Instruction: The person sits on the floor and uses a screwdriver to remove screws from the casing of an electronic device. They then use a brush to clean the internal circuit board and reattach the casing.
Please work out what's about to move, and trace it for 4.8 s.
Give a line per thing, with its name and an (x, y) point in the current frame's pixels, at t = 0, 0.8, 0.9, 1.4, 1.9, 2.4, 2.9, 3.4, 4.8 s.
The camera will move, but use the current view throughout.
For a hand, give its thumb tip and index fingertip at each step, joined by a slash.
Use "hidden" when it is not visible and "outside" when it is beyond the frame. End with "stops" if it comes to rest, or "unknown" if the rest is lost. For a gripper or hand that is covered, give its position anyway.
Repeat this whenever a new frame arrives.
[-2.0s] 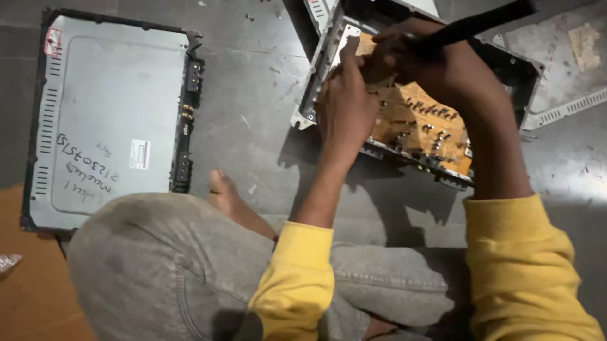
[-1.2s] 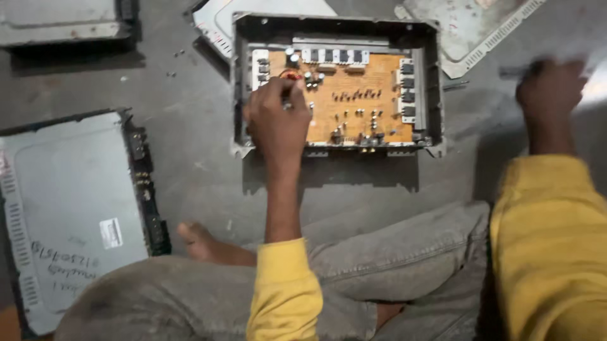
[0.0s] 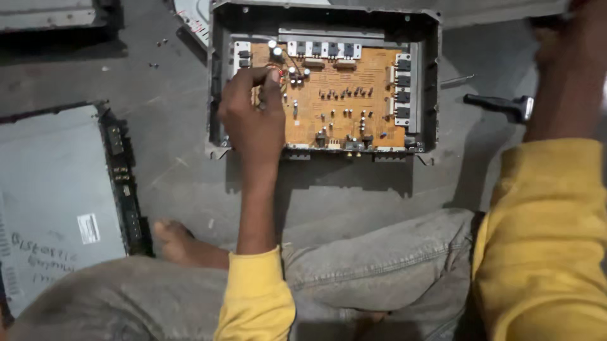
stained metal cover with red numbers: (503, 8) (347, 84) (346, 72) (344, 75) (342, 78) (346, 72) (333, 77) (328, 87) (328, 87)
red-handled screwdriver: (458, 81) (458, 81) (458, 81) (458, 81) (458, 81) (458, 81) (458, 81) (455, 66) (556, 35)
left hand: (272, 73)/(266, 74) (221, 60)/(187, 37) (226, 65)/(192, 40) (241, 73)/(191, 40) (241, 73)/(191, 40) (243, 72)/(202, 41) (259, 79)/(230, 61) (240, 89)/(236, 79) (147, 115)/(151, 110)
right hand: outside (449, 27)/(454, 10) (449, 28)/(453, 10) (448, 33)/(452, 12) (446, 33)/(448, 10) (475, 17)/outside (480, 30)/(482, 7) (462, 69)/(460, 66) (498, 59)/(493, 65)

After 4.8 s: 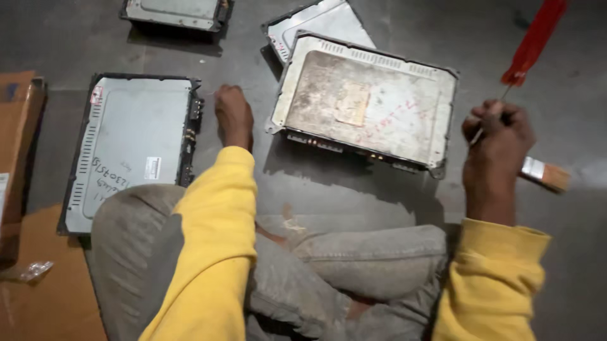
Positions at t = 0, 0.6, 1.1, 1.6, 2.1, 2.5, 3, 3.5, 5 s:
red-handled screwdriver: (517, 74) (506, 81) (508, 92) (522, 102) (542, 146) (531, 134) (528, 129) (506, 139) (502, 142)
small screw: hidden hidden (415, 111) (434, 121) (456, 140) (454, 151) (452, 168) (440, 165) hidden
left hand: (235, 101)/(238, 98) (327, 99)/(334, 88) (406, 113)/(408, 110) (421, 123)/(425, 120) (440, 138)/(448, 137) (442, 149)/(449, 154) (441, 174)/(452, 164) (423, 172)/(441, 163) (424, 171)/(440, 161)
right hand: (494, 104)/(491, 108) (470, 101)/(463, 103) (464, 98)/(463, 98) (478, 108)/(477, 107) (497, 138)/(498, 137) (491, 133)/(491, 140) (491, 136)/(494, 140) (466, 153)/(471, 148) (455, 154)/(467, 153)

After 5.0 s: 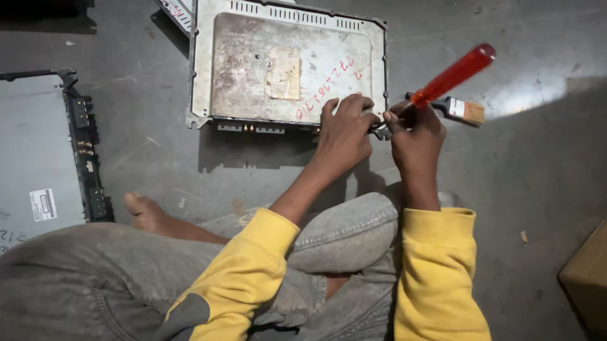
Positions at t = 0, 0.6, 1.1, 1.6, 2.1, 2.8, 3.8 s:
stained metal cover with red numbers: (289, 66) (289, 66) (289, 66) (289, 66) (289, 66) (293, 55) (269, 19)
black amplifier chassis with circuit board: (289, 74) (289, 74) (289, 74) (289, 74) (289, 74) (291, 64) (267, 28)
red-handled screwdriver: (432, 92) (422, 80) (400, 108) (458, 44) (445, 61) (427, 64) (417, 17)
left hand: (360, 135)/(374, 121) (368, 115)/(378, 100) (521, 33)/(510, 27) (512, 48)/(494, 45) (494, 55)/(481, 60) (466, 30)/(457, 53) outside/(434, 6)
right hand: (387, 112)/(399, 109) (380, 107)/(393, 110) (384, 91)/(390, 88) (390, 80)/(387, 84) (388, 95)/(383, 95) (380, 100)/(376, 101) (369, 98)/(358, 84)

